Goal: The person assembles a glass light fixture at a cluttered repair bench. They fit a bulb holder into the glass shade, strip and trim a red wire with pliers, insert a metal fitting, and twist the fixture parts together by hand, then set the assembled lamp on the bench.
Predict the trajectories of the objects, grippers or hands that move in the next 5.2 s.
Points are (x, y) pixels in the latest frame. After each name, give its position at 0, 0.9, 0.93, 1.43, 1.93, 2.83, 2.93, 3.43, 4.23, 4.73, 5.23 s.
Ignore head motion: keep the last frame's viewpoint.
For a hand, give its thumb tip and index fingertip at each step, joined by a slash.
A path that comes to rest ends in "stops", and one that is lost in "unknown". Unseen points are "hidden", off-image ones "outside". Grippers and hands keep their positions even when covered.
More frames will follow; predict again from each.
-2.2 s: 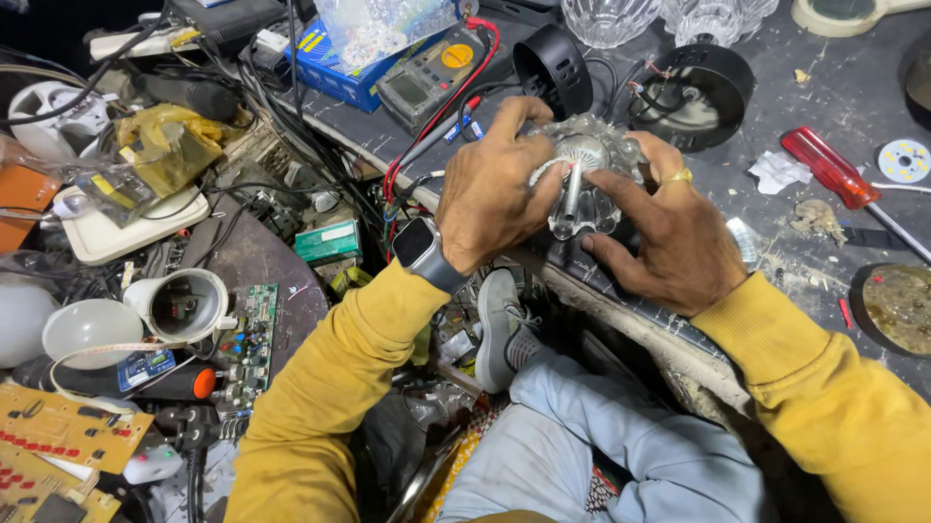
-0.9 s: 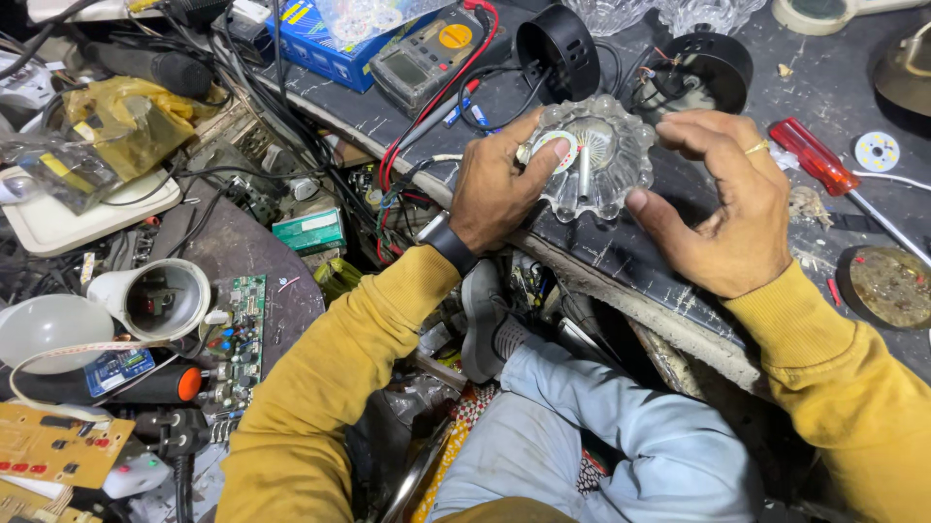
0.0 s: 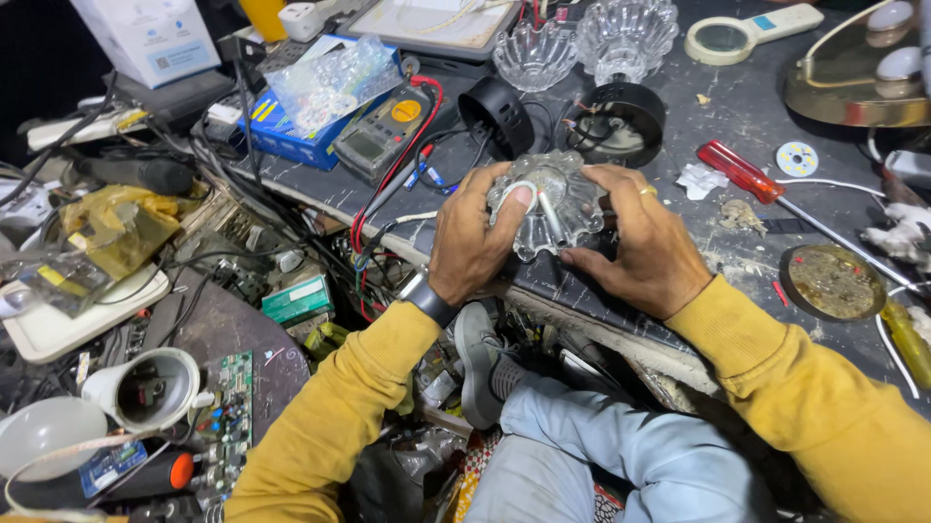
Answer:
ribbed glass lamp body with threaded rod: (547, 200) (554, 203) (555, 204) (561, 202) (565, 204) (555, 207) (556, 207) (551, 194) (557, 191) (567, 204) (560, 205)
ribbed glass bowl shade: (534, 55) (534, 55) (534, 55) (530, 31) (607, 114) (783, 304) (792, 305) (596, 250) (583, 230) (774, 201) (790, 226)
left hand: (522, 194)/(510, 169) (531, 210)/(512, 159) (531, 211)/(512, 158) (542, 209)/(518, 159) (542, 208)/(517, 158) (536, 208)/(514, 162) (536, 207)/(515, 163) (542, 207)/(520, 160) (544, 210)/(538, 163) (537, 205)/(533, 163) (535, 197)/(530, 158)
right hand: (566, 260)/(589, 167) (560, 62)/(555, 35) (553, 71)/(546, 40) (529, 65)/(528, 36) unknown

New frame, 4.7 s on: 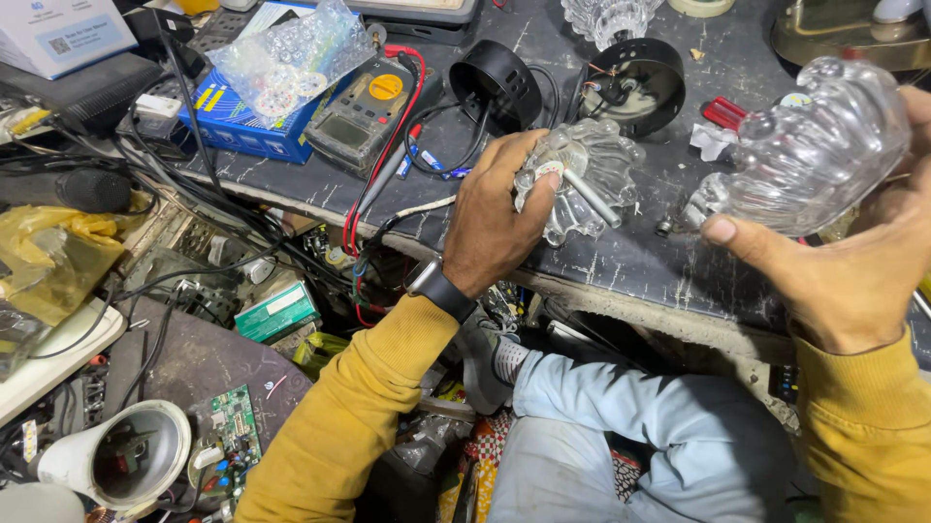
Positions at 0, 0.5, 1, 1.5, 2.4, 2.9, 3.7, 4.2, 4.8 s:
ribbed glass lamp body with threaded rod: (582, 174) (576, 177) (565, 171) (567, 170) (558, 173) (559, 171) (565, 159) (560, 165) (569, 165)
ribbed glass bowl shade: (807, 153) (801, 176) (631, 217) (595, 200) (584, 192) (575, 189) (582, 173) (580, 181) (589, 179)
crystal finial with metal fitting: (695, 212) (695, 212) (695, 212) (695, 212) (695, 212) (695, 212) (695, 212) (695, 212) (671, 229)
left hand: (549, 178)/(540, 132) (549, 170)/(538, 126) (547, 177)/(539, 141) (546, 182)/(546, 137) (542, 204)/(546, 129) (553, 258)/(547, 133) (608, 235)/(549, 119) (591, 231)/(548, 121) (607, 252)/(551, 114)
right hand: (711, 229)/(862, 118) (714, 245)/(740, 189) (596, 275)/(703, 161) (561, 270)/(647, 152) (551, 261)/(630, 133) (560, 248)/(607, 122) (593, 246)/(601, 110) (716, 234)/(781, 115) (678, 246)/(659, 216)

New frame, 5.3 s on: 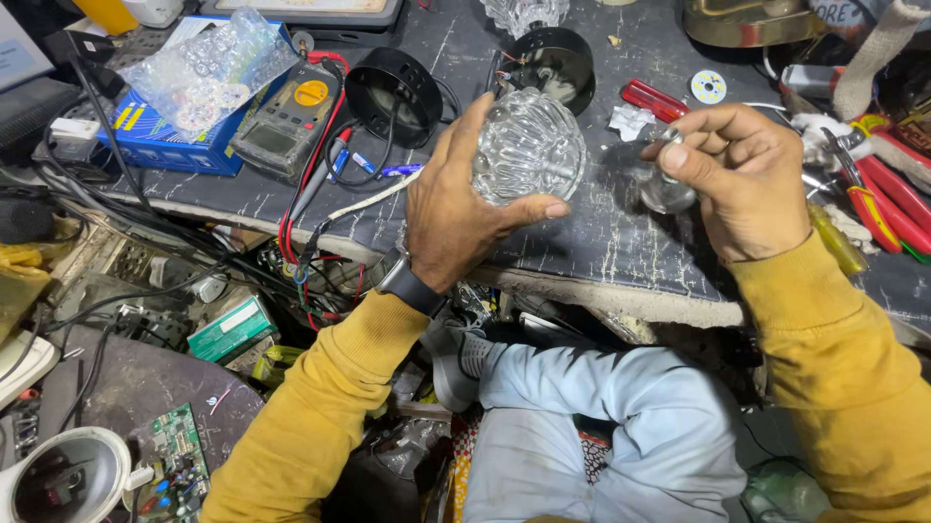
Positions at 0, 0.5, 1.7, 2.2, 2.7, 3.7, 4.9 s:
ribbed glass lamp body with threaded rod: (509, 139) (520, 130) (527, 130) stops
ribbed glass bowl shade: (531, 150) (548, 139) (553, 137) (556, 139) (555, 140) (557, 142) (561, 144)
crystal finial with metal fitting: (668, 180) (608, 165) (602, 166) (614, 174) (601, 164) (597, 168) (606, 167)
left hand: (562, 210)/(478, 92) (578, 198)/(505, 76) (588, 196)/(509, 81) (590, 203)/(513, 83) stops
right hand: (670, 155)/(677, 133) (600, 178)/(604, 149) (603, 179)/(606, 161) (608, 183)/(601, 167) (600, 181)/(610, 161) (597, 186)/(613, 166) (604, 187)/(631, 170)

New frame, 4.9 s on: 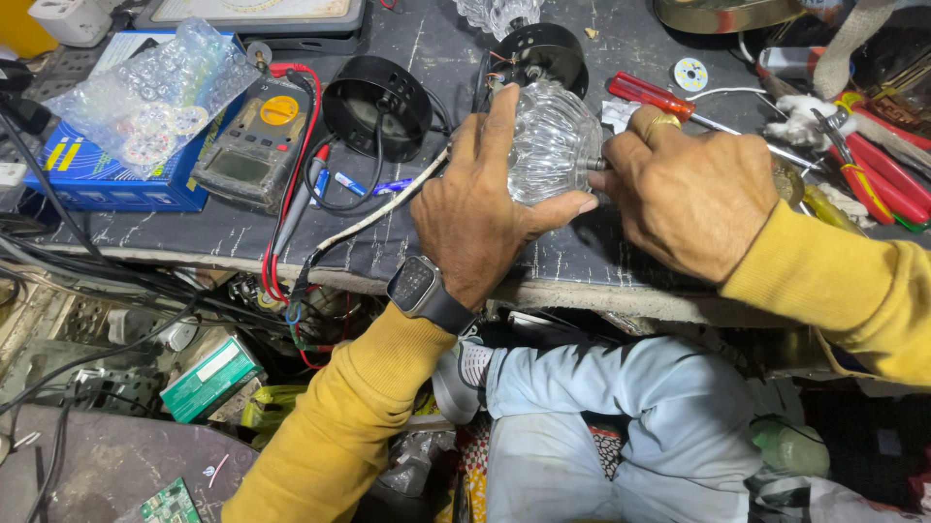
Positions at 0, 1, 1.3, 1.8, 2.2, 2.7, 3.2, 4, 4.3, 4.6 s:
crystal finial with metal fitting: (611, 167) (660, 176) (678, 159) (675, 161) (675, 162) (674, 160) (666, 174) (634, 163) stops
right hand: (603, 185)/(627, 165) (660, 205)/(656, 137) (667, 182)/(691, 119) (683, 117)/(665, 136) (676, 152)/(670, 163) (674, 170)/(656, 152) (673, 132)/(659, 197) (618, 196)/(624, 150) (613, 183)/(628, 152) (618, 154)/(638, 147)

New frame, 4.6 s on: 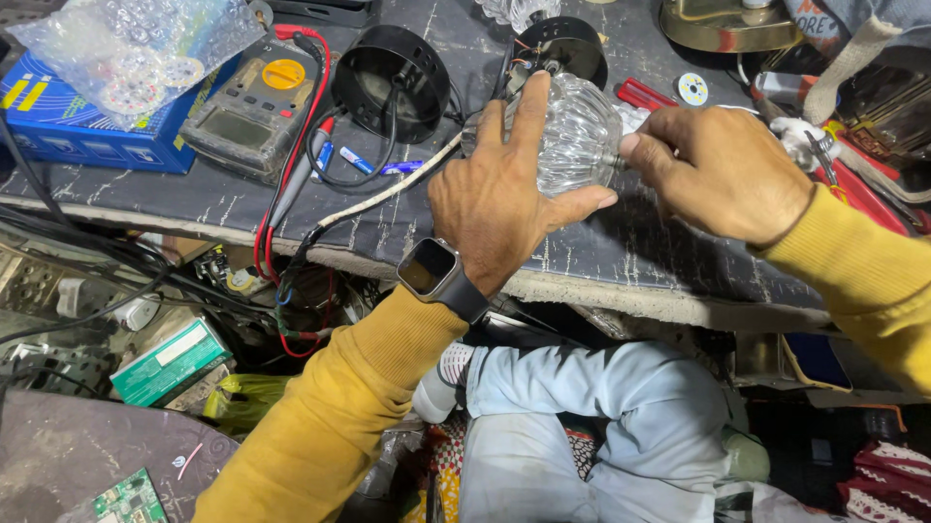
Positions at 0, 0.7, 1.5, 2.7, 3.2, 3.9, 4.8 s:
crystal finial with metal fitting: (637, 163) (647, 170) (655, 166) (662, 163) (689, 177) (685, 185) (666, 171)
right hand: (628, 158)/(645, 154) (624, 152)/(641, 188) (634, 179)/(649, 184) (649, 195)/(643, 161) (666, 181)/(630, 154) (626, 149)/(646, 194) (636, 185)/(648, 171)

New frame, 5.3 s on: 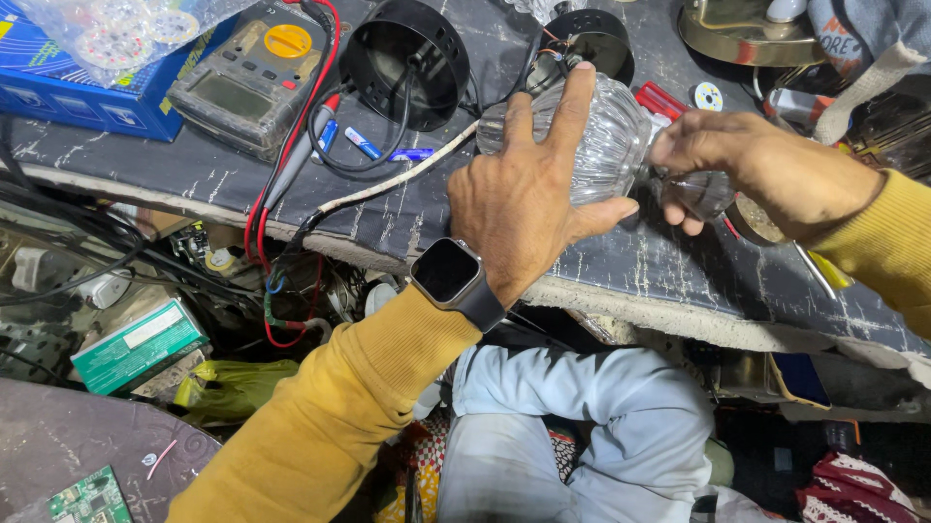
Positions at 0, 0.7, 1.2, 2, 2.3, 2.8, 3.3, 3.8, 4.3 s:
ribbed glass lamp body with threaded rod: (553, 134) (555, 136) (572, 142) (570, 143) (554, 139) (566, 147) (541, 146) (517, 153) (525, 155)
ribbed glass bowl shade: (610, 141) (609, 145) (626, 169) (628, 166) (610, 152) (590, 160) (553, 164) (530, 177) (536, 177)
crystal finial with metal fitting: (695, 190) (666, 185) (674, 264) (641, 248) (647, 238) (612, 225) (590, 226) (571, 241) (586, 242)
red and yellow handled pliers: hidden hidden (842, 217) (842, 217) (842, 217) (842, 217) (842, 217) (842, 217) (809, 211)
left hand: (625, 214)/(580, 64) (625, 218)/(586, 67) (614, 247)/(652, 106) (607, 249)/(629, 105) (614, 234)/(617, 87) (587, 210)/(569, 62) (564, 224)/(511, 88) (540, 225)/(493, 101) (547, 232)/(497, 105)
right hand: (662, 159)/(649, 172) (670, 212)/(695, 156) (636, 226)/(643, 248) (636, 219)/(642, 245) (623, 207)/(624, 231) (590, 252)/(600, 207) (570, 273)/(590, 203) (719, 223)/(759, 180) (790, 223)/(798, 181)

